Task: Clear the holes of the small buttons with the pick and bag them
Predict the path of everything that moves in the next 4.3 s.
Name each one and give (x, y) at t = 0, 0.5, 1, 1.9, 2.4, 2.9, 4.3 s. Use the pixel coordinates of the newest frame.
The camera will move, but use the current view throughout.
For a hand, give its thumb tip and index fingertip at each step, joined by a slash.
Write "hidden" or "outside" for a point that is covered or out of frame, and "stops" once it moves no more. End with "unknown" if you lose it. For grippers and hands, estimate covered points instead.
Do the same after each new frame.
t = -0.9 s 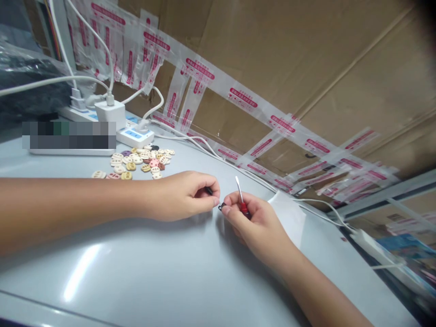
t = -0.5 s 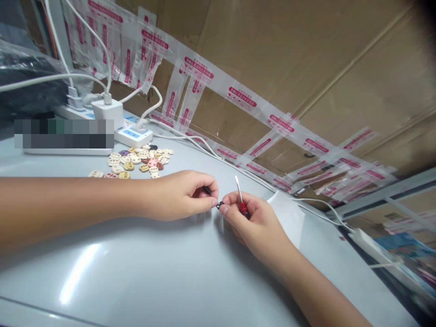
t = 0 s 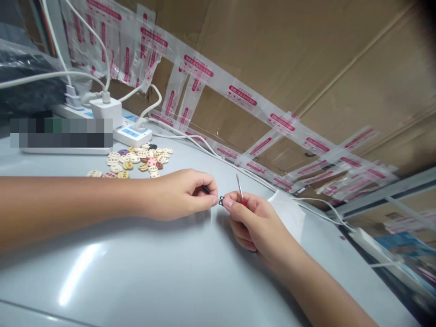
screwdriver pick with red and clear purple handle: (244, 211) (246, 207) (242, 208) (238, 207) (232, 221) stops
small black button: (221, 200) (220, 201) (216, 203) (216, 209) stops
round black button: (205, 189) (206, 192) (204, 194) (200, 208) stops
left hand: (220, 202)/(212, 207) (217, 207)/(210, 211) (215, 207)/(209, 212) (207, 192)/(207, 185) (223, 177)/(217, 163) (224, 180)/(217, 164) (229, 162)/(224, 165)
right hand: (222, 198)/(229, 209) (220, 199)/(224, 209) (218, 201)/(221, 212) (246, 189)/(242, 179) (226, 174)/(229, 170) unknown

